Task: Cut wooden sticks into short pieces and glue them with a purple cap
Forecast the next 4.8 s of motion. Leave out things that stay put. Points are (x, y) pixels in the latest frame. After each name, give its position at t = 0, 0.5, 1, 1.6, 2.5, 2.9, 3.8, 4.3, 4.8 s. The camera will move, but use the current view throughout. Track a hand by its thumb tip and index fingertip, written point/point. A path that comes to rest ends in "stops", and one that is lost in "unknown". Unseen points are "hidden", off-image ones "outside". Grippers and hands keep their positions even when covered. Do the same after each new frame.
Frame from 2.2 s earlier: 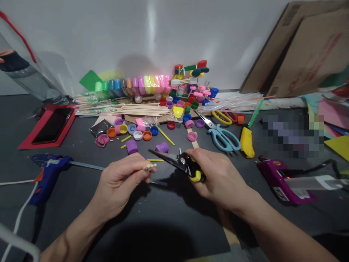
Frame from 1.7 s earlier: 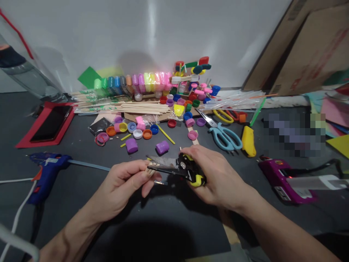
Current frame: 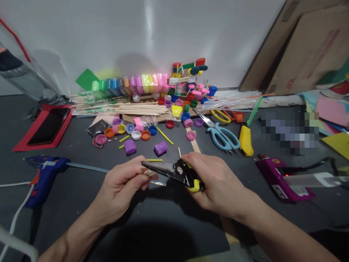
bundle of short wooden sticks: (148, 172) (146, 169) (148, 168) (148, 166) (140, 153) (139, 155) (144, 155) (145, 156) (153, 163)
yellow clay packet: (177, 111) (177, 111) (177, 111) (177, 111) (177, 111) (177, 111) (144, 94) (145, 98) (145, 98)
left hand: (146, 172)/(154, 184) (146, 169)/(155, 178) (146, 170)/(156, 177) (146, 167)/(155, 177) (136, 158)/(145, 157) (136, 159)/(145, 157) (139, 159)/(150, 158) (141, 160)/(151, 161) (146, 166)/(157, 166)
right hand: (189, 177)/(180, 167) (186, 179)/(177, 165) (188, 177)/(179, 167) (187, 178)/(177, 166) (181, 186)/(178, 160) (181, 133)/(182, 128) (150, 92)/(151, 86) (151, 103)/(152, 96) (141, 128)/(136, 123)

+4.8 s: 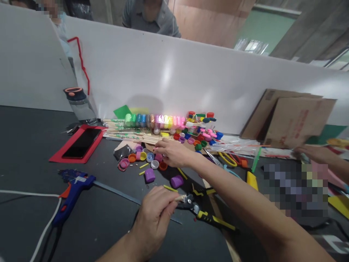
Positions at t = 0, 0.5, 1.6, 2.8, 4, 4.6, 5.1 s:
bundle of short wooden sticks: (181, 198) (181, 197) (178, 193) (180, 197) (174, 195) (191, 220) (190, 217)
pink clay packet: (159, 156) (163, 145) (148, 133) stops
pink rubber band: (122, 167) (122, 167) (122, 167) hidden (119, 146) (98, 145) (98, 145)
left hand: (175, 199)/(184, 201) (175, 200)/(184, 202) (172, 196)/(180, 198) (174, 199)/(182, 202) (169, 198)/(178, 199) (183, 219)/(192, 218) (183, 218)/(190, 218)
right hand: (160, 159)/(156, 153) (168, 147)/(166, 141) (159, 139)/(158, 133) (144, 166)/(144, 165) (119, 145)/(120, 142) (157, 164)/(155, 163) (153, 174)/(154, 173)

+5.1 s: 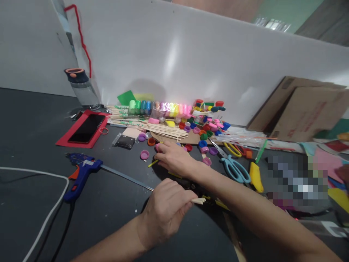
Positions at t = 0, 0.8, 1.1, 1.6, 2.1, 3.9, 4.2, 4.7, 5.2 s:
bundle of short wooden sticks: (198, 201) (212, 228) (211, 227) (210, 222) (210, 222) (203, 210) (203, 210) (205, 210) (201, 206)
left hand: (193, 201)/(199, 202) (201, 226)/(208, 224) (200, 223)/(208, 222) (199, 219)/(205, 218) (199, 219)/(205, 218) (195, 209)/(203, 211) (195, 209)/(203, 212) (196, 209)/(202, 210) (195, 207)/(200, 207)
right hand: (159, 161)/(159, 161) (177, 170)/(177, 174) (163, 171)/(163, 173) (158, 172)/(161, 174) (153, 167)/(155, 168) (161, 168)/(157, 161) (164, 154)/(164, 150) (150, 153)/(149, 147) (148, 143)/(148, 139)

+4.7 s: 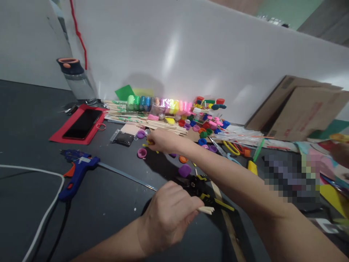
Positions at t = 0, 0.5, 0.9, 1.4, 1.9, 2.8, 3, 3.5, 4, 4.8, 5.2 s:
bundle of short wooden sticks: (206, 210) (202, 205) (204, 207) (201, 205) (194, 196) (177, 175) (177, 174) (169, 164) (171, 168) (164, 163) (179, 178)
long yellow stick: (190, 158) (190, 158) (192, 159) (193, 131) (196, 137) stops
short wooden stick piece: hidden hidden hidden hidden hidden hidden hidden hidden (182, 166) (169, 161) hidden
left hand: (197, 208)/(203, 208) (196, 206)/(201, 205) (194, 207)/(203, 208) (193, 207)/(203, 208) (188, 198)/(197, 197) (176, 180)/(180, 178) (175, 178)/(180, 178) (173, 168)/(175, 171) (176, 169)/(177, 173) (173, 164)/(171, 166) (183, 178)/(185, 182)
right hand: (149, 150)/(148, 144) (147, 140)/(147, 136) (190, 156)/(190, 151) (199, 141)/(199, 136) (199, 142)/(201, 138) (198, 176)/(199, 172) (197, 175)/(196, 170) (199, 177)/(197, 173) (185, 172)/(188, 176) (172, 161)/(174, 167) (175, 169)/(177, 174)

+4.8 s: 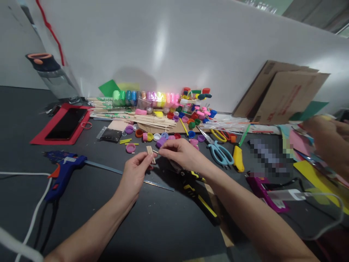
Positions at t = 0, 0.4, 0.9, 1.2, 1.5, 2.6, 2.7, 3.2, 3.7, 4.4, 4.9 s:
black and yellow snips: (188, 182) (188, 182) (188, 182) (188, 182) (188, 182) (192, 179) (192, 182) (194, 179) (197, 174) stops
bundle of short wooden sticks: (151, 154) (164, 166) (156, 167) (156, 171) (157, 166) (153, 157) (155, 159) (169, 174) (157, 175) (158, 176) (167, 174)
left hand: (158, 154)/(158, 156) (168, 166)/(172, 170) (161, 169)/(160, 172) (159, 172)/(158, 176) (160, 168)/(160, 173) (161, 157)/(165, 161) (162, 158)/(165, 163) (174, 178)/(176, 188) (159, 172)/(159, 175) (158, 174)/(156, 182) (166, 167)/(170, 175)
right hand: (158, 151)/(161, 157) (159, 158)/(163, 163) (157, 168)/(161, 173) (157, 174)/(159, 177) (158, 166)/(159, 171) (202, 190)/(191, 168) (203, 190)/(190, 168) (174, 173)/(170, 171) (159, 174)/(162, 179) (158, 178)/(161, 183) (170, 166)/(171, 172)

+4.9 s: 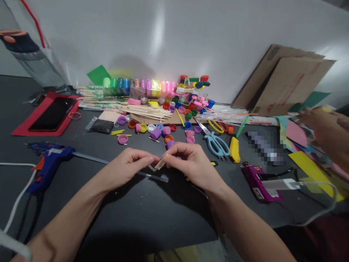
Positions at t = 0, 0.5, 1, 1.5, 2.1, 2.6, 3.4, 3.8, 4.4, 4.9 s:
black and yellow snips: (191, 164) (191, 164) (191, 164) (191, 164) (191, 164) (190, 171) (182, 157) (184, 163) stops
bundle of short wooden sticks: (159, 164) (164, 170) (150, 166) (151, 165) (160, 162) (156, 163) (154, 158) (159, 161) (158, 165) (158, 165)
left hand: (158, 158)/(163, 165) (168, 174)/(168, 185) (152, 165)/(149, 170) (154, 164)/(150, 170) (163, 164)/(166, 171) (163, 164)/(165, 171) (161, 161)/(164, 163) (162, 166)/(167, 171) stops
right hand: (162, 156)/(164, 163) (163, 161)/(168, 165) (151, 166)/(153, 171) (152, 165)/(153, 168) (162, 158)/(163, 155) (199, 183)/(190, 162) (189, 170)/(174, 153) (188, 172)/(175, 157) stops

